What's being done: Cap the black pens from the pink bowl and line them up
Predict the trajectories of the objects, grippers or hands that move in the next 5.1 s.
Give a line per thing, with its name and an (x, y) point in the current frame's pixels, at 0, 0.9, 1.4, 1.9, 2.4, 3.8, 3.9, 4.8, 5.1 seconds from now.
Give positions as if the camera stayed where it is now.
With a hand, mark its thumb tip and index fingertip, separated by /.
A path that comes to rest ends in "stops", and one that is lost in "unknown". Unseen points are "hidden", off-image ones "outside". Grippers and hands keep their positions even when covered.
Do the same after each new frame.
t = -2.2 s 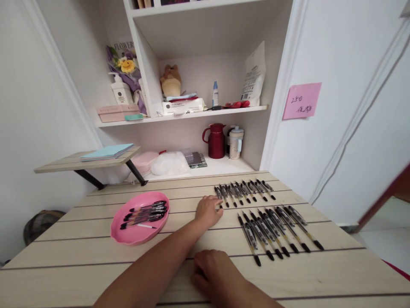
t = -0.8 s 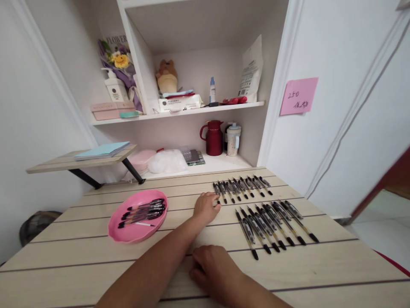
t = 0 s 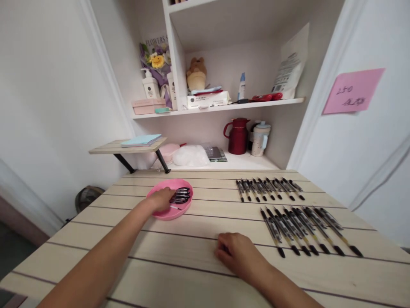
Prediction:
black gel pen: hidden (205, 195) (217, 234) (217, 240) (208, 228) stops
clear and black pen cap: hidden (208, 189) (226, 209) (234, 203) (226, 205) (225, 202) (227, 204) (221, 202) (220, 201)
left hand: (171, 202)/(178, 193) (199, 206)/(206, 207) (225, 224)/(224, 229) (225, 228)/(230, 227) (214, 215)/(218, 214) (212, 214)/(217, 213) stops
right hand: (222, 251)/(222, 256) (219, 209)/(219, 218) (220, 207)/(224, 217) (238, 194)/(237, 201) (229, 205)/(231, 203) (233, 207)/(233, 209) (233, 207)/(233, 208) (226, 201)/(221, 202) (220, 204)/(222, 204)

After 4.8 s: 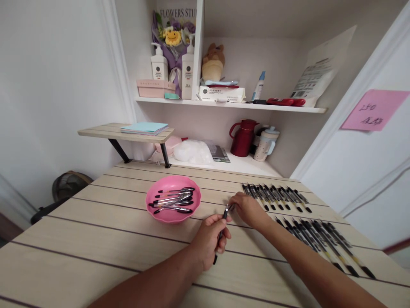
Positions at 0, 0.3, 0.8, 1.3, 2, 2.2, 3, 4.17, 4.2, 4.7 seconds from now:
clear and black pen cap: (231, 207) (231, 206) (238, 190) stops
right hand: (237, 206)/(231, 207) (230, 209)/(231, 208) (242, 195)/(242, 194) (241, 193)/(245, 194) (238, 192)/(240, 196) (231, 198)/(230, 210) (230, 208)/(230, 216) (230, 207)/(228, 217) (230, 208)/(228, 216) (230, 207)/(230, 213)

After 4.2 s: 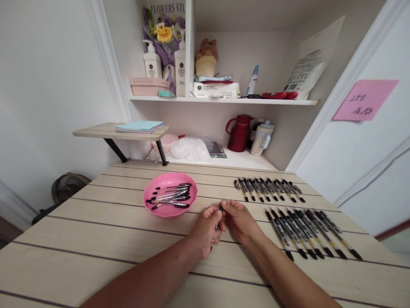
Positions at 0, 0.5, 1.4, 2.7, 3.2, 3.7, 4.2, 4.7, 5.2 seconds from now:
black gel pen: (217, 226) (217, 226) (217, 226) (217, 226) (218, 224) (218, 224) (214, 227) (216, 214) (238, 189)
left hand: (224, 210)/(223, 215) (224, 211)/(222, 216) (223, 212)/(223, 215) (222, 212)/(224, 216) (222, 212)/(224, 216) (222, 211)/(224, 216) (218, 208)/(220, 213) (210, 201)/(215, 200) (213, 203)/(221, 204)
right hand: (223, 201)/(223, 209) (224, 199)/(224, 206) (246, 195)/(248, 199) (244, 185)/(247, 187) (236, 185)/(241, 185) (238, 183)/(242, 185) (227, 208)/(231, 216) (224, 227)/(221, 224) (242, 199)/(240, 196)

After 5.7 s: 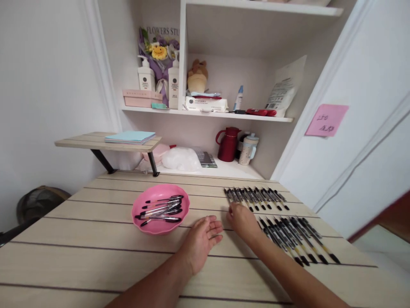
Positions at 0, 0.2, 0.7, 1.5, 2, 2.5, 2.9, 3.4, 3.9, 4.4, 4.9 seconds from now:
black gel pen: hidden hidden hidden hidden (222, 266) (223, 268) (224, 267) (214, 258) (210, 251) stops
clear and black pen cap: hidden hidden hidden hidden (237, 254) (240, 249) (248, 241) (237, 229) (234, 218) (221, 192) (222, 196)
left hand: (208, 218)/(215, 218) (214, 224)/(218, 221) (171, 207)/(175, 201) (165, 218)/(163, 219) (235, 263)/(233, 264) (232, 260)/(237, 263) (233, 264)/(240, 256) (222, 249)/(227, 240) (217, 243)/(222, 234) stops
right hand: (232, 214)/(231, 215) (229, 237)/(226, 241) (216, 254)/(216, 257) (216, 254)/(218, 263) (231, 230)/(229, 240) (232, 229)/(233, 245) (247, 223)/(243, 234) (236, 229)/(239, 226) (234, 222)/(233, 220) (223, 193)/(220, 191) (227, 201)/(223, 201)

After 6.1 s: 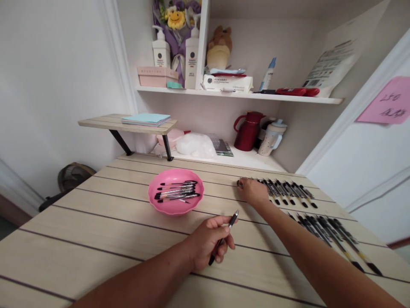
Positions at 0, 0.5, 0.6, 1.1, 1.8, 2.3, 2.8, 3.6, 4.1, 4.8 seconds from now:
black gel pen: (224, 236) (222, 236) (222, 238) (222, 237) (221, 236) (222, 237) (222, 234) (223, 234) (223, 234) (216, 229)
left hand: (232, 228)/(236, 220) (232, 226)/(230, 218) (233, 226)/(230, 219) (232, 225)/(230, 222) (231, 224)/(230, 222) (232, 225)/(230, 222) (231, 226)/(230, 221) (231, 225)/(231, 221) (231, 225)/(230, 221) (221, 216)/(219, 212)
right hand: (240, 186)/(241, 188) (231, 205)/(235, 218) (231, 206)/(234, 217) (234, 206)/(233, 215) (234, 207)/(229, 211) (234, 206)/(231, 213) (246, 197)/(247, 199) (242, 195)/(245, 195) (244, 193)/(247, 197) (224, 250)/(224, 239)

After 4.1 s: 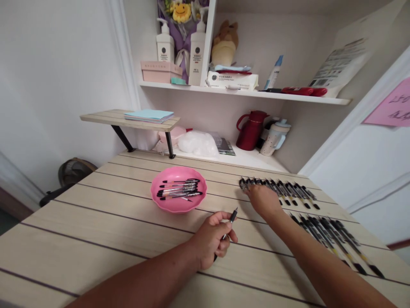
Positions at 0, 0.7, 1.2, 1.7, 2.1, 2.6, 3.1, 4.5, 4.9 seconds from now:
black gel pen: (226, 233) (220, 228) (231, 201) (242, 190) stops
left hand: (235, 224)/(233, 221) (225, 215)/(223, 211) (223, 211)/(221, 203) (223, 212)/(228, 208) (224, 210)/(229, 208) (225, 213)/(228, 209) (211, 200)/(211, 198) (185, 197)/(186, 196) (255, 240)/(255, 239)
right hand: (247, 193)/(250, 196) (228, 249)/(227, 238) (233, 217)/(232, 212) (245, 198)/(244, 199) (245, 196)/(245, 195) (243, 208)/(243, 212) (239, 250)/(238, 258) (236, 228)/(240, 235) (256, 220)/(245, 224)

